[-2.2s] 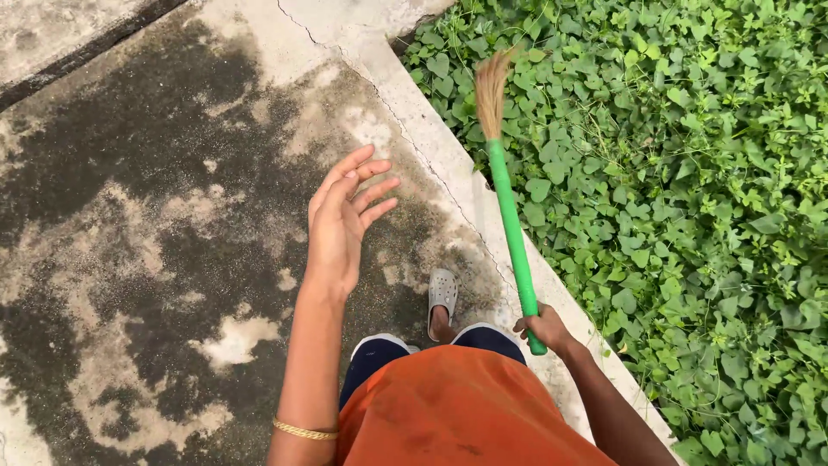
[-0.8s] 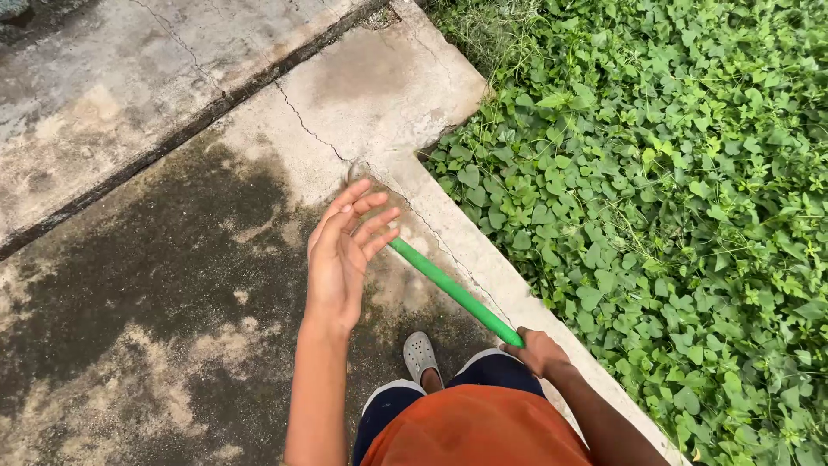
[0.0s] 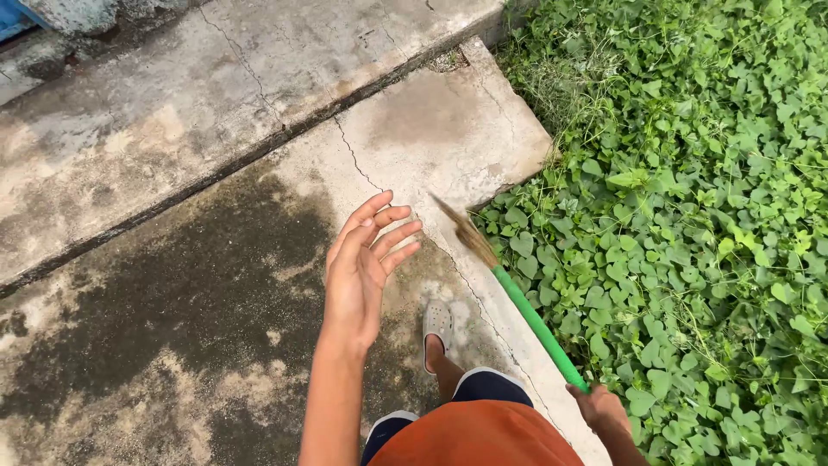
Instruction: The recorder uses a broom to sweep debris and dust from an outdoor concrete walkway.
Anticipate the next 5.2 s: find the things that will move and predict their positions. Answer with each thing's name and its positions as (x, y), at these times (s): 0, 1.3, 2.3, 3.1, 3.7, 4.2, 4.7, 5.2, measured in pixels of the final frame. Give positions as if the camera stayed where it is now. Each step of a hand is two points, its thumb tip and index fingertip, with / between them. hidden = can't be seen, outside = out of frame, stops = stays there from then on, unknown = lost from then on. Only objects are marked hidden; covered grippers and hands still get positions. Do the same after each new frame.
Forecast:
grass broom with green handle: (515, 295) (495, 151) outside outside outside outside outside outside
left hand: (369, 221)/(391, 195) outside outside outside outside outside outside outside
right hand: (566, 382)/(586, 397) (492, 196)/(496, 212) outside outside outside outside outside outside

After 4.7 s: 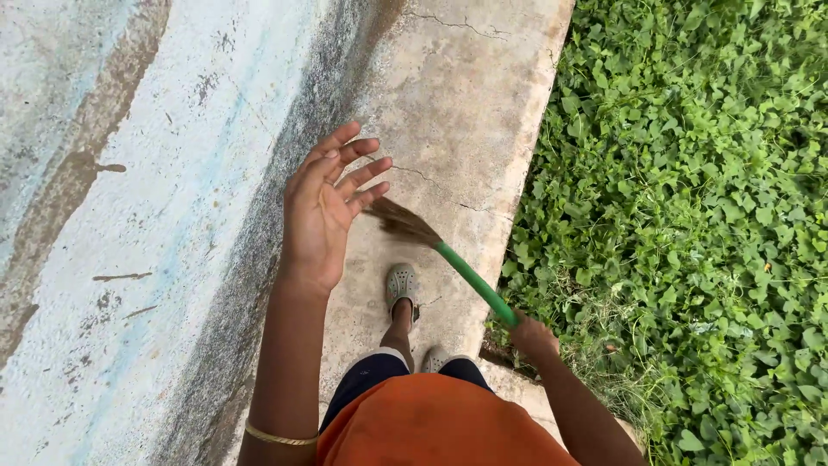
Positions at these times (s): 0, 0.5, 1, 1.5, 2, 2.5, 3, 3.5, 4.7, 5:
grass broom with green handle: (459, 265) (548, 187) (409, 188) (598, 146) (461, 100) (594, 19) (493, 9) outside outside outside
left hand: (332, 154)/(359, 127) (320, 24)/(350, 10) outside outside outside outside outside outside outside outside
right hand: (509, 321)/(516, 311) (522, 265)/(539, 265) (468, 229)/(472, 220) (564, 210)/(574, 219) (540, 120)/(537, 113) (561, 77)/(562, 99) (563, 26)/(584, 31) (588, 11)/(594, 37) outside outside

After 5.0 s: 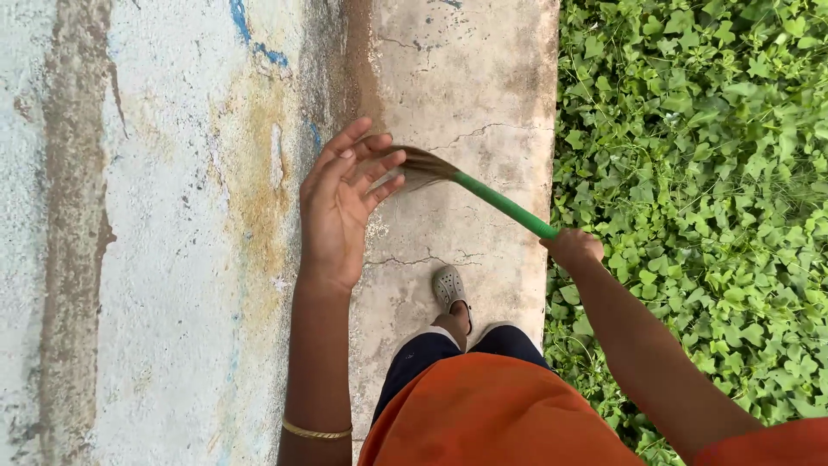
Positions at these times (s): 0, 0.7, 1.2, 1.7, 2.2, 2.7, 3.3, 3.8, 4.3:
grass broom with green handle: (479, 189) (444, 220) (554, 44) (474, 65) outside outside outside outside outside
left hand: (349, 157)/(368, 125) (322, 67)/(335, 39) outside outside outside outside outside outside outside
right hand: (538, 240)/(564, 248) (536, 217)/(560, 209) (543, 107)/(549, 126) (569, 88)/(590, 83) (574, 64)/(580, 52) outside outside outside outside

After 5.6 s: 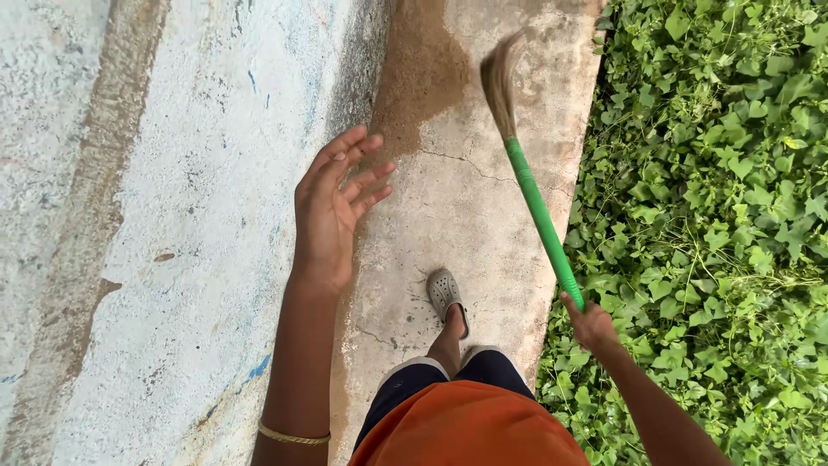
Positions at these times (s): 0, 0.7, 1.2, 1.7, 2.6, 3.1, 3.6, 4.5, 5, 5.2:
grass broom with green handle: (528, 185) (519, 152) (560, 93) (642, 159) (505, 155) (545, 28) outside outside outside outside
left hand: (341, 154)/(363, 131) (363, 35)/(380, 25) outside outside outside outside outside outside outside outside
right hand: (565, 295)/(583, 310) (556, 208)/(577, 228) (585, 193)/(595, 197) (643, 237)/(647, 229) (603, 190)/(628, 190) (595, 80)/(621, 91) (561, 102)/(555, 86) (592, 62)/(595, 52) outside outside

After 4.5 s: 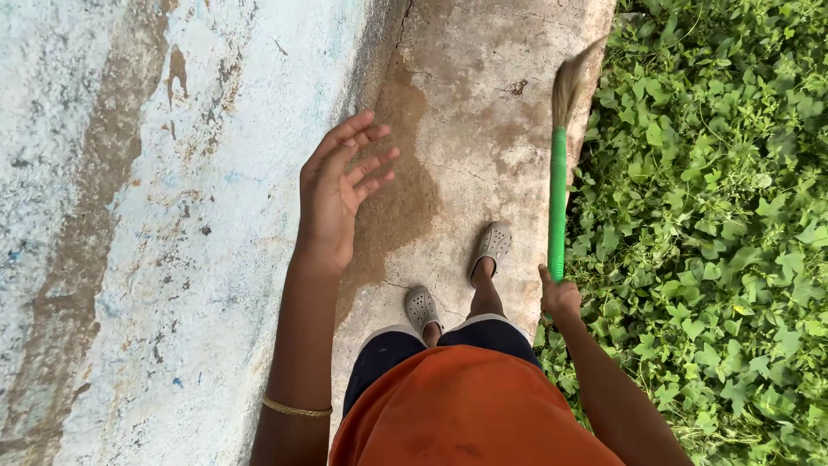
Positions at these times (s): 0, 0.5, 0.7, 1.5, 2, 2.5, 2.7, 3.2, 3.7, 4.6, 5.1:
grass broom with green handle: (558, 172) (550, 139) (655, 112) (575, 98) (569, 32) (540, 52) (547, 68) (628, 47) (600, 106) (576, 61) (725, 15)
left hand: (351, 141)/(372, 118) outside outside outside outside outside outside outside outside outside outside
right hand: (547, 285)/(552, 271) (579, 200)/(592, 217) (611, 167)/(605, 187) (616, 161)/(633, 171) (649, 110)/(664, 124) (626, 33)/(630, 28) (621, 61)/(614, 51) (704, 79)/(714, 85) (685, 121)/(700, 125) (643, 79)/(654, 81) (692, 77)/(698, 80)

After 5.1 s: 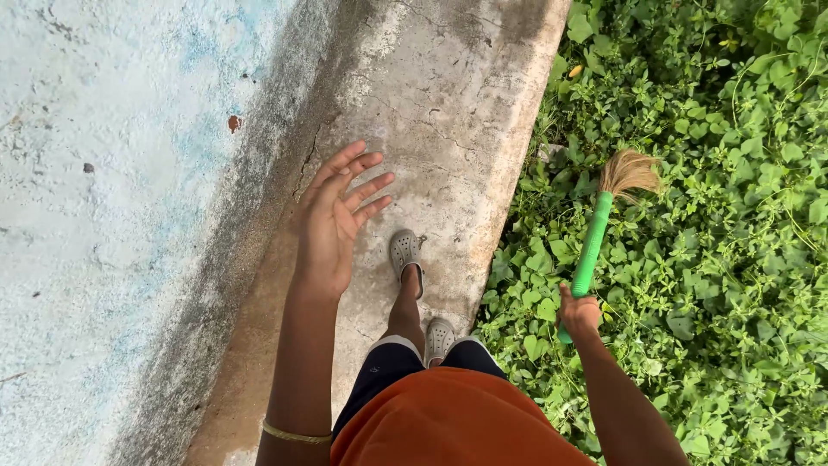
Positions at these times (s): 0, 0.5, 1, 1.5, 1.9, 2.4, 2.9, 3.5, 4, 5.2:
grass broom with green handle: (594, 236) (400, 172) (572, 147) (458, 107) (607, 103) (511, 158) (337, 269) (387, 267) (308, 229) (379, 214)
left hand: (345, 169)/(364, 143) outside outside outside outside outside (518, 275)/(494, 310) (276, 399)/(258, 413) (346, 359)/(320, 375) (420, 255)/(383, 265)
right hand: (560, 294)/(568, 293) (458, 214)/(459, 195) (542, 195)/(553, 195) (514, 142)/(510, 130) (585, 158)/(598, 166) (470, 219)/(480, 236) (264, 162)/(242, 171) (352, 198)/(348, 213) (342, 145)/(330, 156) (412, 101)/(384, 133)

